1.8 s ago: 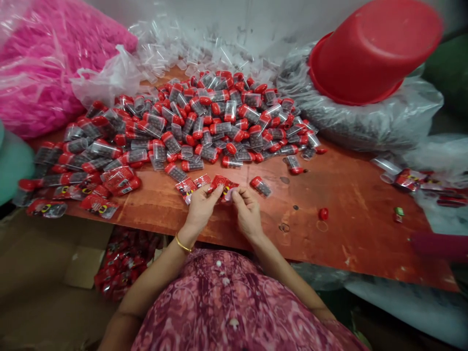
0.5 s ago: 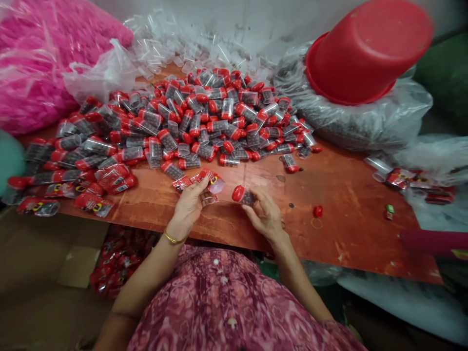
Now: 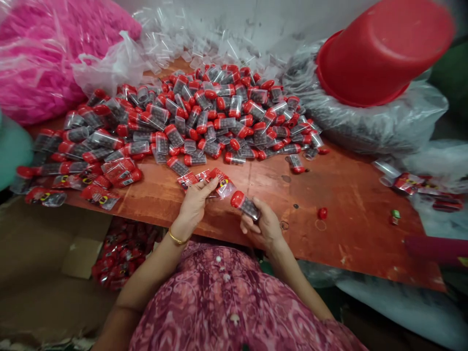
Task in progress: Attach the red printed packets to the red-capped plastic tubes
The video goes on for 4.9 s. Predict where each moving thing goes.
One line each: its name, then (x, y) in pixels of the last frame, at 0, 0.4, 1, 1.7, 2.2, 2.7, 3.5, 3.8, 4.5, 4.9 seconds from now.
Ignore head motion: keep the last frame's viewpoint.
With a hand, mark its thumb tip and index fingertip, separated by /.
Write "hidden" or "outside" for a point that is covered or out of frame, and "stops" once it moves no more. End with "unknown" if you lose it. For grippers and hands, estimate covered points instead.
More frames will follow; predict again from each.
red printed packet: (221, 183) (221, 183) (225, 188) (217, 177) (216, 178) (113, 184) (104, 192) stops
red-capped plastic tube: (245, 205) (243, 201) (238, 196) (231, 190) (222, 184) (115, 186) (106, 195) stops
red printed packet: (204, 176) (204, 176) (204, 176) (204, 176) (204, 176) (204, 176) (210, 182) (212, 181) (220, 185) (212, 182)
red-capped plastic tube: (295, 164) (295, 164) (295, 164) (295, 164) (295, 164) (297, 158) (242, 182) stops
left hand: (222, 178)/(220, 182) (222, 178)/(219, 185) (227, 179)/(221, 183) (229, 182)/(225, 184) (225, 187)/(222, 184) (135, 184)/(125, 195) (214, 194)/(217, 189) (215, 188)/(217, 178) (225, 184)/(221, 189) (217, 176)/(213, 181)
right hand: (252, 196)/(245, 212) (251, 209)/(240, 198) (240, 206)/(238, 190) (232, 199)/(234, 183) (227, 194)/(227, 189) (289, 161)/(293, 154) (240, 189)/(237, 185) (218, 185)/(215, 188) (229, 184)/(228, 197) (244, 187)/(246, 175)

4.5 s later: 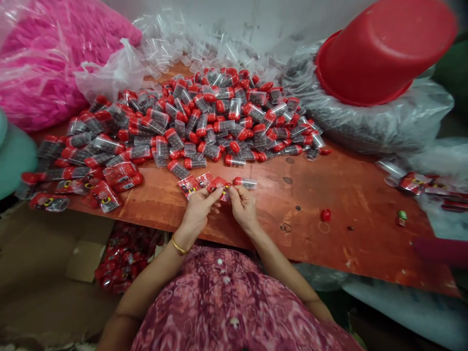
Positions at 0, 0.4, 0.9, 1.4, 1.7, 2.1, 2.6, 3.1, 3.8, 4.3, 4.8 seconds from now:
red printed packet: (220, 188) (211, 186) (221, 193) (220, 193) (217, 194) (216, 198) (216, 199) (219, 200) (213, 184) (221, 180) (218, 185)
red-capped plastic tube: (245, 182) (244, 184) (241, 206) (233, 208) (232, 208) (234, 210) (231, 215) (230, 206) (224, 198) (228, 192) (224, 192)
left hand: (225, 187)/(221, 192) (217, 180)/(213, 185) (221, 183)/(218, 190) (221, 186)/(219, 191) (219, 184)/(217, 192) (217, 186)/(217, 195) (218, 183)/(216, 192) (217, 187)/(216, 195) (228, 191)/(233, 187) (229, 192)/(235, 195) (238, 194)/(237, 190)
right hand: (229, 187)/(229, 200) (245, 190)/(247, 177) (250, 201)/(245, 213) (239, 201)/(243, 216) (239, 203)/(239, 215) (242, 203)/(241, 215) (238, 208)/(236, 221) (239, 202)/(234, 212) (235, 201)/(228, 200) (238, 199)/(232, 197) (236, 200)/(228, 200)

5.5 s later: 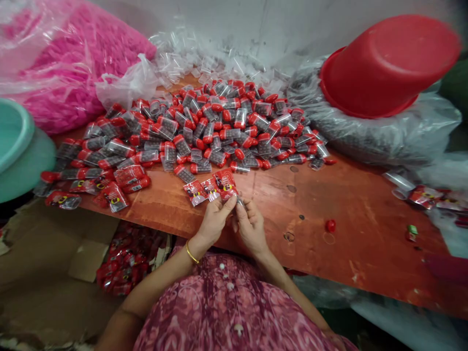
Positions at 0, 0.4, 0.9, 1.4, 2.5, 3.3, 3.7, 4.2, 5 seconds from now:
red printed packet: (225, 183) (227, 188) (223, 189) (223, 191) (144, 197) stops
red-capped plastic tube: (230, 193) (231, 195) (228, 196) (226, 196) (145, 197) stops
red printed packet: (211, 188) (211, 188) (211, 188) (211, 188) (211, 188) (206, 186) (210, 187) (200, 199) (198, 198)
red printed packet: (195, 192) (195, 192) (195, 192) (195, 192) hidden hidden (206, 199) (203, 198) (206, 204)
left hand: (238, 197)/(242, 199) (237, 201)/(241, 207) (240, 197)/(241, 199) (234, 200)/(236, 202) (212, 197)/(210, 181) (213, 201)/(206, 186) (201, 200)/(193, 187) (196, 198)/(196, 189) (205, 201)/(198, 190)
right hand: (237, 203)/(234, 203) (238, 203)/(235, 202) (237, 207)/(234, 211) (228, 209)/(238, 212) (221, 197)/(224, 183) (219, 186)/(217, 184) (218, 185)/(224, 185) (208, 200)/(216, 194) (217, 193)/(214, 190)

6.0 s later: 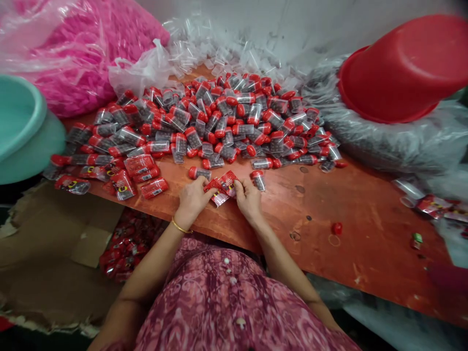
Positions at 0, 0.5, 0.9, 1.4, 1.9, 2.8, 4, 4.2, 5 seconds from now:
red-capped plastic tube: (258, 181) (258, 181) (258, 181) (259, 179) (262, 191) (256, 208) (244, 202) (241, 200) (238, 194)
left hand: (214, 188)/(207, 185) (233, 183)/(229, 187) (236, 184)/(232, 190) (228, 176)/(226, 182) (224, 176)/(223, 184) (229, 181)/(227, 187) (243, 191)/(233, 189) (240, 193)/(233, 190) (239, 186)/(239, 189)
right hand: (236, 181)/(232, 189) (236, 185)/(231, 186) (240, 185)/(236, 197) (252, 183)/(263, 173) (261, 195)/(263, 185) (264, 204)/(252, 210) (245, 209)/(243, 194) (241, 208)/(241, 192) (232, 203)/(238, 184)

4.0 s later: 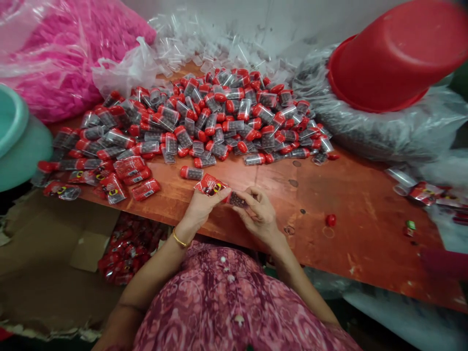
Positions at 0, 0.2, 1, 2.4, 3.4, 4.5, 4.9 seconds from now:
red printed packet: (214, 186) (212, 184) (214, 177) (183, 194) (117, 193) stops
red-capped plastic tube: (234, 199) (231, 197) (227, 191) (187, 198) (118, 193) stops
red printed packet: hidden hidden hidden (204, 187) (212, 189) (219, 183) (220, 178)
left hand: (233, 188)/(224, 187) (230, 190)/(224, 188) (229, 184)/(230, 186) (197, 198)/(203, 201) (200, 183)/(198, 184) (227, 182)/(223, 184) (219, 174)/(217, 178)
right hand: (237, 206)/(233, 191) (233, 205)/(231, 190) (224, 201)/(228, 182) (206, 195)/(215, 191) (233, 187)/(232, 181) (224, 184)/(225, 198) (251, 176)/(262, 174)

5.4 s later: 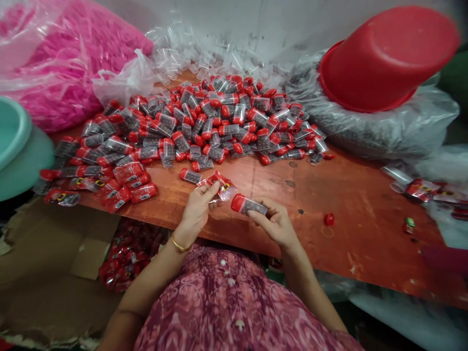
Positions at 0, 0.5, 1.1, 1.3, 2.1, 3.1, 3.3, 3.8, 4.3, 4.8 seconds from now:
red printed packet: (222, 185) (224, 190) (215, 183) (214, 185) (205, 184) (132, 213) (135, 212) (125, 216) stops
red-capped plastic tube: (248, 206) (244, 201) (232, 197) (227, 196) (214, 193) (133, 212) (136, 212) (126, 216) stops
red printed packet: (205, 183) (205, 183) (205, 183) (205, 183) (205, 183) (205, 183) (205, 183) (208, 194) (203, 192) (209, 189)
red-capped plastic tube: (190, 176) (190, 176) (190, 176) (190, 176) (190, 176) (207, 161) (230, 166) (235, 179) (232, 177) (232, 177)
left hand: (223, 181)/(221, 186) (227, 188)/(224, 189) (230, 190)/(226, 192) (227, 191)/(224, 191) (220, 184)/(219, 185) (125, 220)/(123, 204) (148, 212)/(143, 196) (208, 196)/(209, 191) (202, 192)/(198, 177) (207, 191)/(206, 179)
right hand: (247, 213)/(247, 210) (243, 205)/(242, 206) (229, 201)/(227, 200) unknown

